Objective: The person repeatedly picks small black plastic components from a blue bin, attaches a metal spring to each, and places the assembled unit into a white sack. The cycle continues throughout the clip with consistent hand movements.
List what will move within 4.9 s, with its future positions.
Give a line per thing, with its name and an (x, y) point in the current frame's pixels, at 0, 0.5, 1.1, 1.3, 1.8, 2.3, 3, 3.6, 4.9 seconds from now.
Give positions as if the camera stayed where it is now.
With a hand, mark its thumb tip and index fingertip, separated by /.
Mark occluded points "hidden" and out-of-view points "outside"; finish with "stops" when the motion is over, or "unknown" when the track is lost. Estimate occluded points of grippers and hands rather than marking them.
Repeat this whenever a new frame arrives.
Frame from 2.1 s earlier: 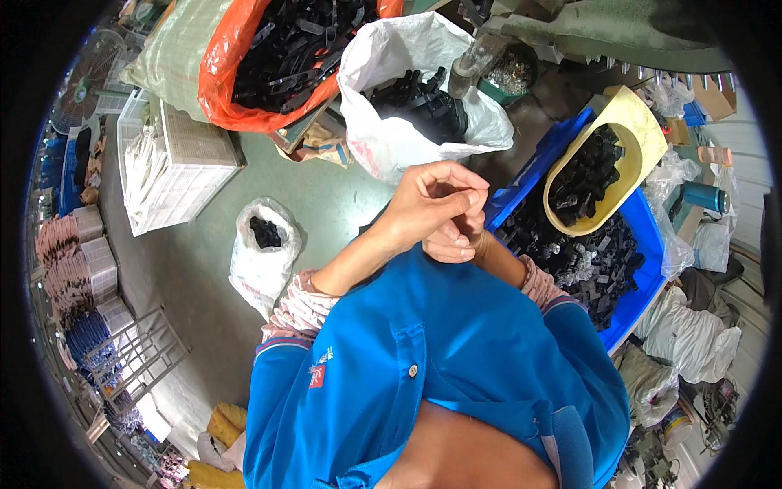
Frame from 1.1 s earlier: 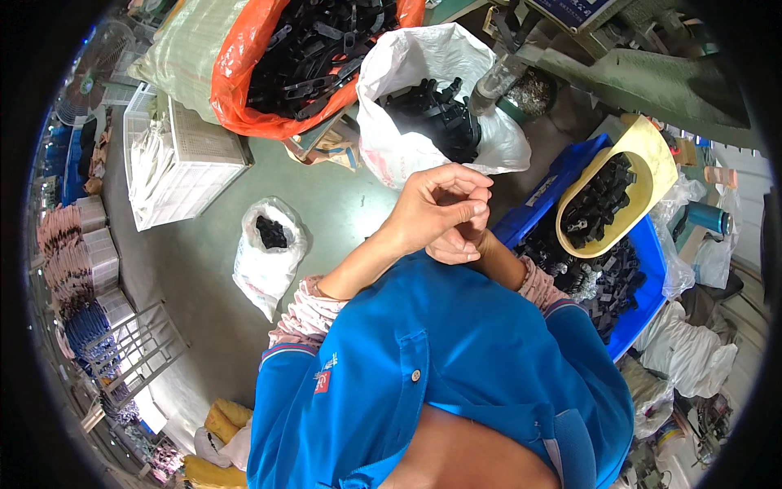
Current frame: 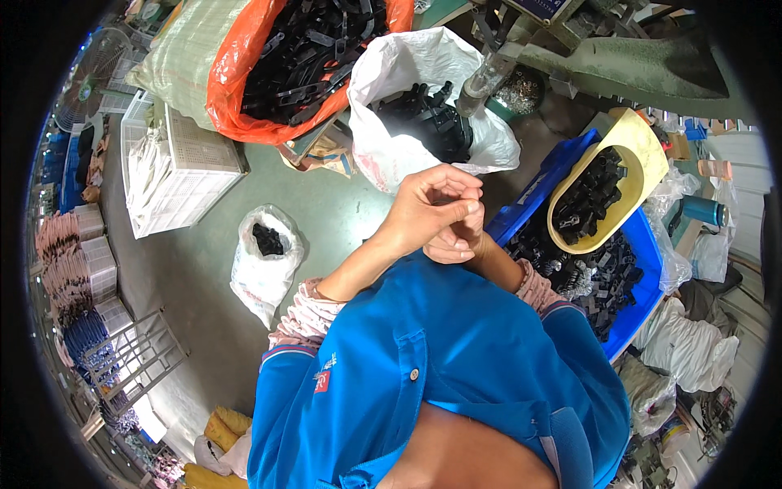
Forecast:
curved black plastic lever: hidden hidden hidden hidden (246, 66) (317, 100) (428, 168) (522, 244) (535, 293)
small black plastic housing: hidden hidden hidden hidden hidden hidden hidden (556, 270) (567, 295)
left hand: (470, 207)/(473, 182) (409, 176)/(412, 162) (298, 117)/(301, 99) (293, 112)/(298, 96) (252, 71)/(240, 61) (296, 75)/(299, 63) (456, 148)/(464, 142) (553, 226)/(552, 220) (566, 288)/(560, 282)
right hand: (461, 186)/(446, 240) (524, 103)/(523, 96) (544, 104)/(547, 97) (551, 96)/(549, 91) (529, 98)/(524, 91) (513, 87)/(507, 82) (568, 198)/(574, 193) (557, 258)/(576, 249) (565, 314)/(578, 302)

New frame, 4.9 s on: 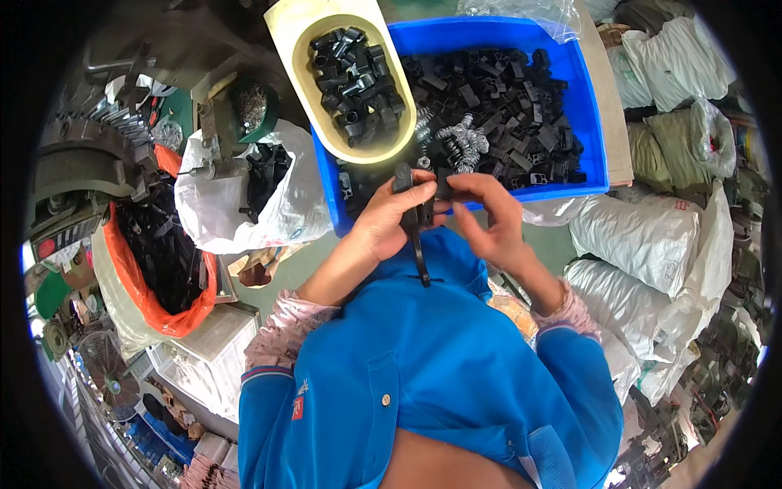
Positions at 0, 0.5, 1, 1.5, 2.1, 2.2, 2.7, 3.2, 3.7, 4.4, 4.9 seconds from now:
curved black plastic lever: (411, 220) (397, 215) (392, 215) (386, 209) (341, 199) (334, 197) (314, 200) (322, 210) (320, 199) (308, 206) (322, 202)
small black plastic housing: (442, 185) (422, 179) (416, 178) (411, 169) (362, 180) (353, 178) (328, 172) (357, 170) (354, 159) (362, 130) (368, 136)
metal coil spring: hidden (483, 131) (487, 128) (492, 122) (370, 173) (357, 170) (326, 163) (343, 176) (338, 167) (345, 136) (352, 143)
left hand: (429, 183)/(433, 178) (417, 180)/(419, 161) (412, 182)/(407, 160) (408, 179)/(399, 156) (372, 192)/(359, 171) (365, 192)/(352, 171) (336, 186)/(320, 167) (341, 194)/(330, 186) (338, 186)/(328, 174) (296, 166)/(300, 155) (314, 163)/(316, 145)
right hand: (460, 203)/(457, 180) (492, 129)/(486, 120) (497, 126)/(495, 123) (499, 122)/(496, 119) (385, 167)/(375, 163) (371, 168)/(360, 166) (343, 152)/(336, 144) (371, 139)/(366, 161) (371, 144)/(357, 142) (379, 121)/(365, 119) (387, 124)/(375, 125)

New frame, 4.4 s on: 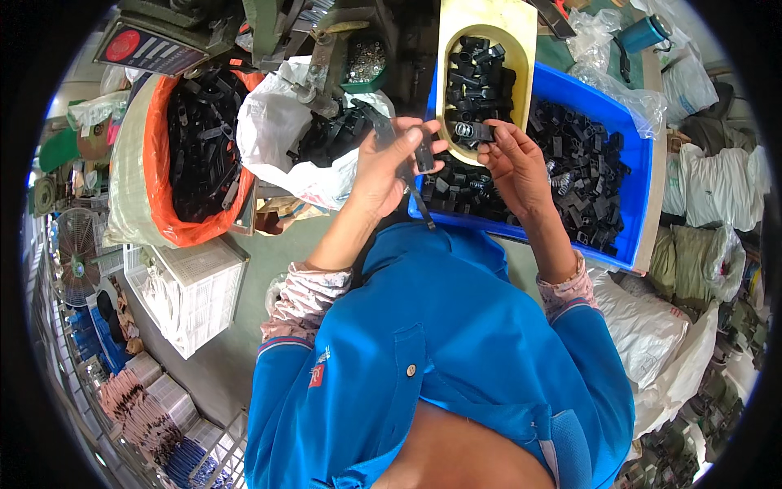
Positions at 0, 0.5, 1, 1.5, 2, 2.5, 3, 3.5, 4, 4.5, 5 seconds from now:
curved black plastic lever: (406, 172) (415, 176) (433, 196) (439, 210) (446, 205) (445, 188) (449, 186) (442, 200) (400, 176) (336, 153) (299, 140)
small black plastic housing: (480, 132) (486, 140) (495, 146) (490, 159) (474, 170) (465, 166) (480, 169) (462, 168) (409, 154) (340, 141) (306, 132)
metal coil spring: (463, 130) (470, 139) (480, 150) hidden hidden hidden hidden hidden hidden hidden hidden
black plastic hinge connector: hidden hidden hidden hidden hidden hidden hidden hidden (469, 134) (387, 124) (338, 113)
left hand: (415, 133)/(419, 124) (429, 138)/(431, 124) (458, 191)/(462, 163) (459, 192)/(466, 176) (458, 186)/(463, 180) (464, 186)/(454, 163) (466, 206)/(458, 186) (444, 183)/(445, 176) (409, 162)/(397, 166) (349, 161)/(331, 169) (312, 149)/(286, 156)
right hand: (500, 133)/(486, 124) (509, 138)/(496, 134) (516, 134)/(500, 130) (502, 142)/(493, 140) (487, 153)/(481, 148) (478, 168)/(477, 166) (512, 163)/(497, 150) (472, 183)/(469, 151) (483, 131)/(471, 114) (397, 132)/(391, 112) (348, 119)/(341, 101)

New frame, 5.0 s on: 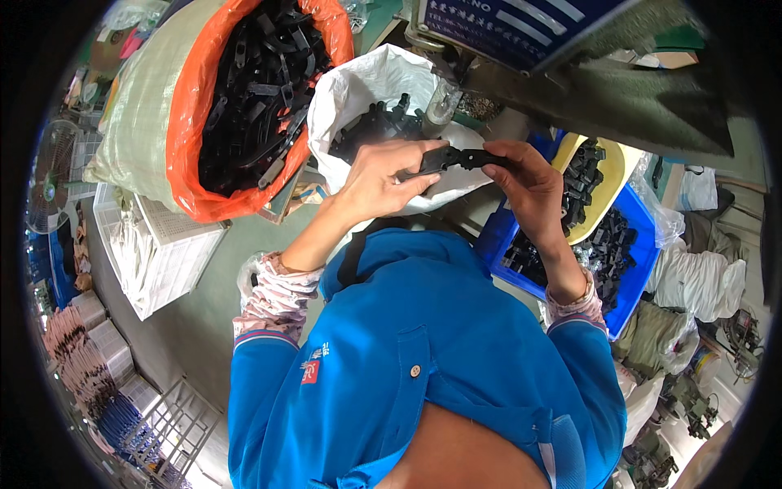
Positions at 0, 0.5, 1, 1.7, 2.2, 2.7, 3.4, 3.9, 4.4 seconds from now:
curved black plastic lever: (423, 164) (413, 144) (417, 109) (416, 107) (407, 120) hidden hidden hidden hidden
small black plastic housing: (435, 159) (432, 137) (435, 105) (432, 104) (428, 112) hidden hidden hidden hidden
black plastic hinge connector: (480, 159) (462, 137) (461, 109) (461, 111) (460, 115) hidden hidden hidden hidden
curved black plastic lever: hidden hidden hidden hidden hidden hidden (261, 86) (473, 214) (543, 302)
left hand: (432, 179)/(402, 176) (421, 155)/(399, 148) (419, 120)/(416, 105) (409, 118)/(411, 102) (404, 126)/(404, 107) (286, 96)/(301, 75) (246, 91)/(252, 71) (488, 229)/(485, 213) (535, 298)/(562, 293)
right hand: (489, 171)/(488, 150) (465, 156)/(467, 132) (461, 126)/(467, 106) (484, 107)/(485, 101) (494, 111)/(495, 106) (487, 118)/(478, 110) (459, 150)/(454, 144) (558, 258)/(567, 256) (548, 301)/(544, 288)

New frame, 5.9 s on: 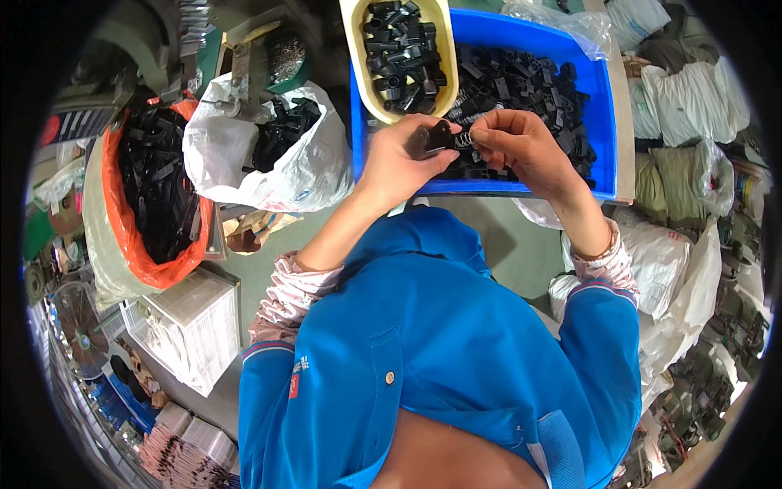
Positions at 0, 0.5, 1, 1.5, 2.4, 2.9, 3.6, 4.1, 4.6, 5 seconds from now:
curved black plastic lever: (423, 143) (383, 144) (343, 133) (343, 130) (380, 196) (376, 169) (318, 174) (353, 156) (305, 135) (262, 155)
small black plastic housing: (445, 132) (405, 132) (403, 130) (411, 115) (410, 141) (398, 142) (319, 142) (346, 113) (304, 123) (269, 137)
metal coil spring: (464, 138) (415, 128) (385, 129) (392, 117) hidden hidden hidden hidden hidden hidden
black plastic hinge connector: hidden hidden hidden hidden hidden hidden (395, 58) (379, 96) (340, 93) (282, 113)
left hand: (455, 153)/(454, 128) (417, 144)/(407, 123) (379, 134)/(380, 132) (375, 128)/(374, 121) (400, 173)/(409, 151) (400, 171)/(384, 165) (317, 141)/(310, 158) (329, 106)/(353, 99) (313, 144)/(304, 152) (276, 159)/(261, 164)
right hand: (478, 134)/(477, 139) (429, 111)/(424, 111) (425, 133)/(418, 119) (431, 120)/(423, 104) (427, 129)/(419, 118) (421, 152)/(410, 147) (387, 64)/(387, 50) (383, 109)/(372, 84) (349, 98)/(338, 78) (293, 119)/(284, 100)

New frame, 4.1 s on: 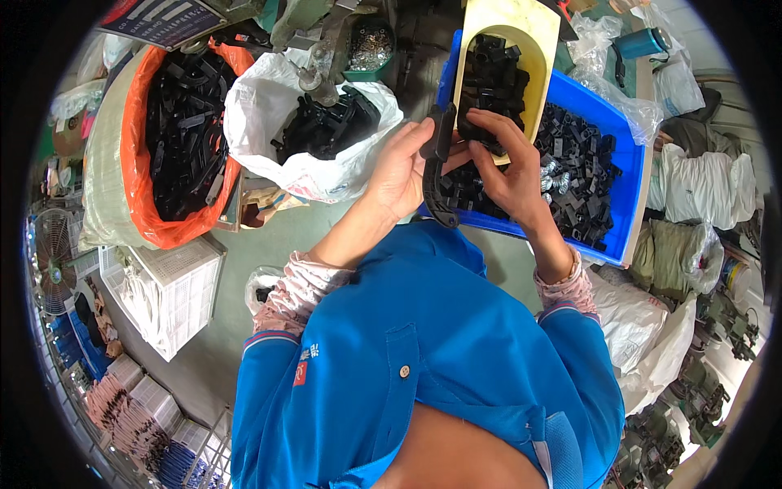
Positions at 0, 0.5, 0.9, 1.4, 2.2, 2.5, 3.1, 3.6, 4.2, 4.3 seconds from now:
curved black plastic lever: (433, 175) (390, 138) (337, 142) (291, 118) (297, 79) (287, 83) (291, 104) hidden hidden hidden
small black plastic housing: (439, 132) (393, 126) (352, 127) (300, 104) (309, 72) (301, 74) (302, 92) hidden hidden hidden
black plastic hinge connector: (477, 130) (447, 114) (381, 109) (323, 94) (334, 67) (326, 68) (322, 75) hidden hidden hidden
curved black plastic lever: hidden hidden hidden hidden hidden hidden hidden (228, 129) (252, 156) (274, 160)
left hand: (425, 119)/(448, 121) (397, 151)/(383, 154) (353, 152)/(333, 151) (297, 124)/(272, 127) (293, 91)/(294, 73) (289, 95)/(282, 85) (295, 115)/(284, 102) (229, 137)/(225, 120) (230, 134)/(236, 118) (255, 135)/(266, 117)
right hand: (476, 143)/(475, 116) (456, 123)/(449, 98) (392, 120)/(388, 96) (340, 112)/(334, 93) (343, 86)/(341, 61) (393, 58)/(387, 46) (394, 54)/(392, 43) (359, 60)/(352, 60) (346, 125)/(346, 119) (368, 165)/(369, 158)

